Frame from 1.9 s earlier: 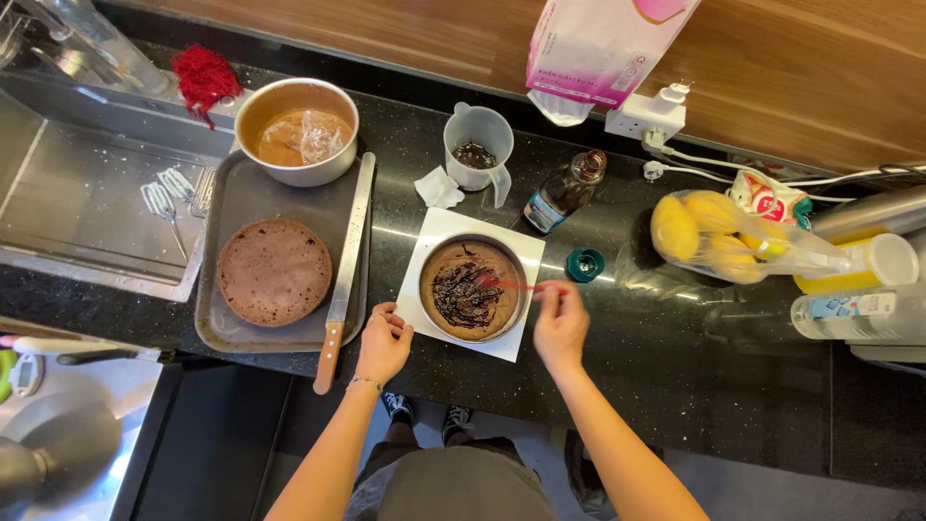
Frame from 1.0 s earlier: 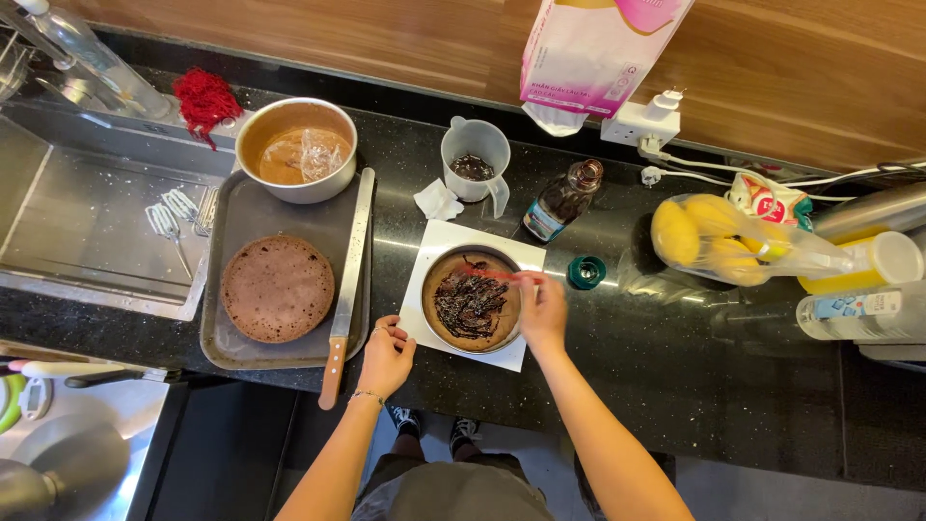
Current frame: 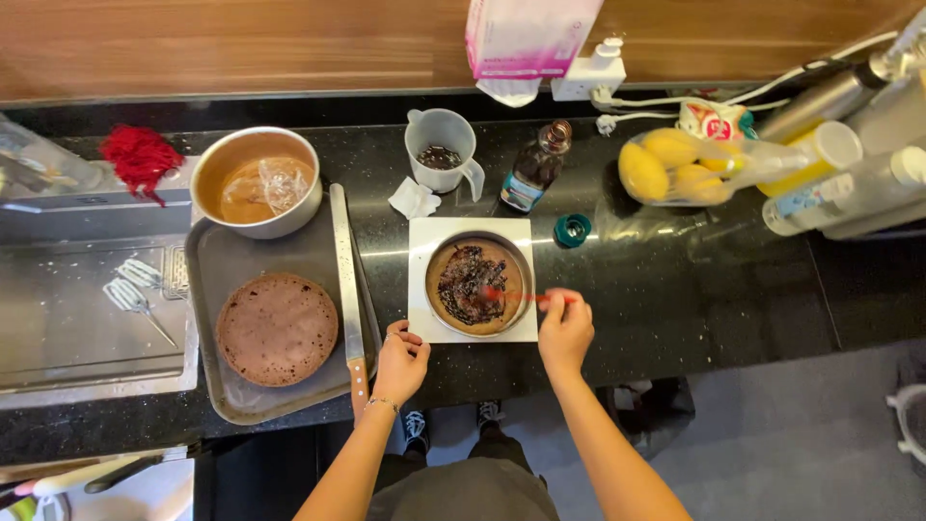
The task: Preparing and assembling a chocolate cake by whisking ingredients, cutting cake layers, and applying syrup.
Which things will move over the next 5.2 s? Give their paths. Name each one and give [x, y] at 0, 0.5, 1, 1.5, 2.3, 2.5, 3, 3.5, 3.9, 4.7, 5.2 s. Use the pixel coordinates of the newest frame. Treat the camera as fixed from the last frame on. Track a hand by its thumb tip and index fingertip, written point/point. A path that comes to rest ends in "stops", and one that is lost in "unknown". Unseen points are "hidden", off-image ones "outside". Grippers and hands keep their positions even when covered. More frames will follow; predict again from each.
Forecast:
small red plastic spoon: [515, 297] [518, 295] [510, 279] [524, 299] [491, 321] [503, 294] [497, 308] [528, 302] [515, 292] [533, 262] [477, 261]
right hand: [554, 294]/[548, 297] [552, 294]/[545, 296] [545, 287]/[537, 286] [553, 309]/[546, 307] [535, 316]/[530, 322] [545, 302]/[538, 305] [533, 295]/[531, 300] [558, 287]/[554, 293] [544, 275]/[540, 277] [544, 236]/[541, 240] [509, 239]/[501, 242]

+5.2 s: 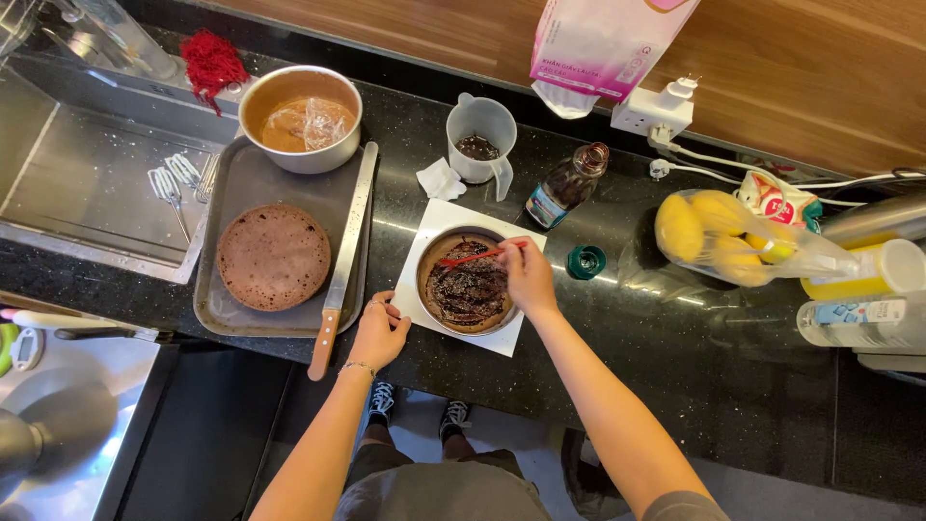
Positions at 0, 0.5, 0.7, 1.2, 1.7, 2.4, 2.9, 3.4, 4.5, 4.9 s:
small red plastic spoon: [472, 258] [483, 251] [488, 279] [459, 271] [469, 270] [513, 254] [524, 276] [510, 283] [456, 271] [475, 274]
right hand: [509, 247]/[501, 247] [517, 242]/[508, 244] [522, 257]/[513, 261] [499, 252]/[489, 256] [509, 259]/[499, 260] [547, 260]/[542, 258] [549, 288]/[543, 285] [535, 303]/[530, 300] [490, 298]/[479, 298] [509, 297]/[503, 295]

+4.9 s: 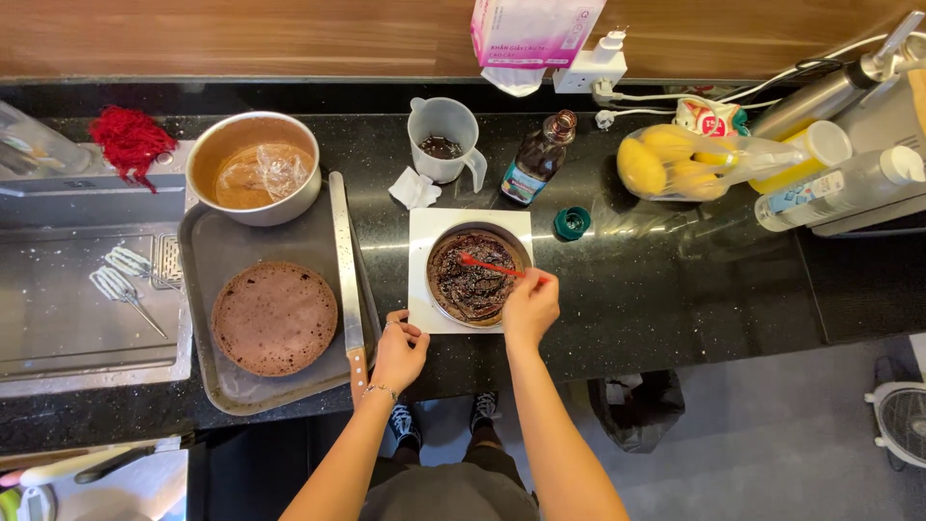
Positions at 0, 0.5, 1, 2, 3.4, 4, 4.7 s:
small red plastic spoon: [492, 266] [500, 268] [510, 280] [535, 248] [529, 267] [516, 258] [489, 243]
right hand: [532, 276]/[525, 276] [540, 264]/[534, 268] [542, 258]/[539, 262] [554, 220]/[550, 225] [555, 245]/[552, 248] [551, 262]/[546, 261] [527, 251]/[519, 249]

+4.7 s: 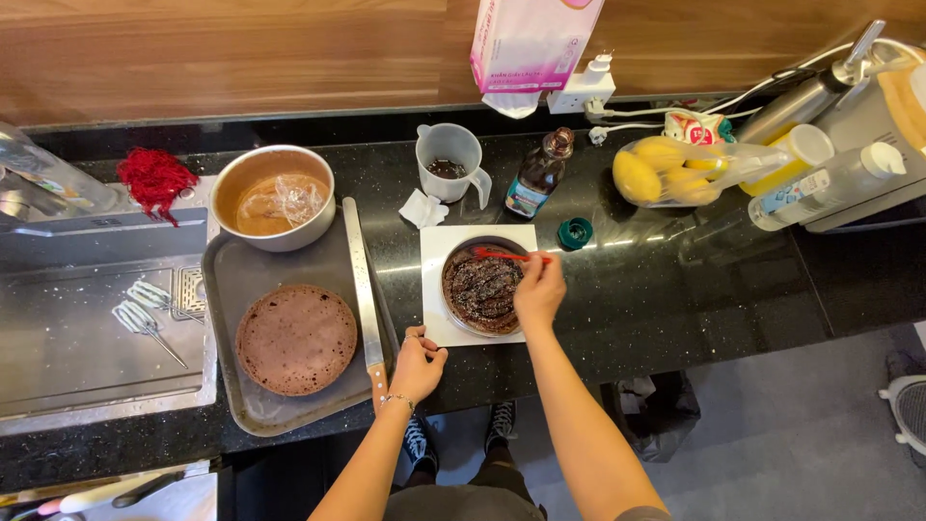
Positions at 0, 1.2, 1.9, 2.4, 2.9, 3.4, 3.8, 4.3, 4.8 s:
small red plastic spoon: [503, 255] [510, 283] [548, 263] [526, 264] [528, 271] [522, 271] [496, 171] [456, 170] [453, 158]
left hand: [442, 353]/[423, 333] [445, 352]/[424, 336] [451, 356]/[439, 352] [455, 368]/[445, 364] [439, 369]/[431, 364] [387, 392]/[379, 385] [361, 409]/[354, 404] [328, 460]/[319, 457] outside
right hand: [540, 260]/[532, 258] [549, 278]/[544, 281] [573, 249]/[570, 252] [557, 245]/[552, 248] [573, 256]/[565, 258] [568, 247]/[561, 249] [538, 168]/[534, 171] [464, 154]/[464, 151] [469, 144]/[466, 140]

